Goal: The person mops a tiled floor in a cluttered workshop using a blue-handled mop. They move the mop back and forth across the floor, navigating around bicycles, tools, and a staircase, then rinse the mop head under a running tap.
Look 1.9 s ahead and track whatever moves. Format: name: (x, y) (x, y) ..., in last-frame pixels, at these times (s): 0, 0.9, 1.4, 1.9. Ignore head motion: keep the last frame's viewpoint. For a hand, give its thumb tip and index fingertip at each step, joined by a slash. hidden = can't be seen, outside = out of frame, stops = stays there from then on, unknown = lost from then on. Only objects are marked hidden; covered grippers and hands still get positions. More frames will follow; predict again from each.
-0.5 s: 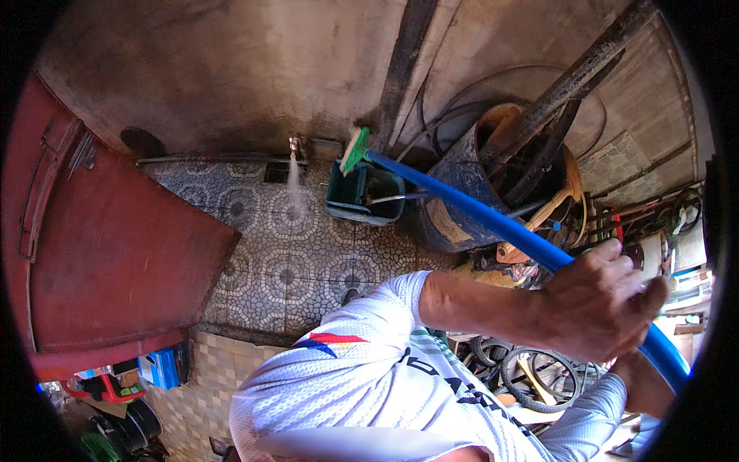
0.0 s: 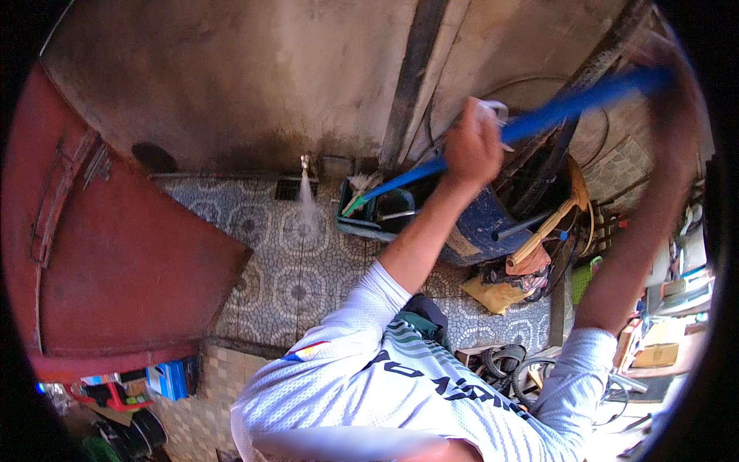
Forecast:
blue-handled mop with green head: (485, 141) (409, 67) (359, 82) (359, 82)
eyeglasses: (495, 118) (297, 331) (369, 338) (364, 333)
left hand: (490, 114)/(486, 113) (294, 332)/(296, 335) (356, 339)/(365, 343) (354, 332)/(362, 336)
right hand: (650, 53)/(647, 45) (437, 59)/(459, 50) (305, 173)/(301, 171) (306, 172)/(306, 167)

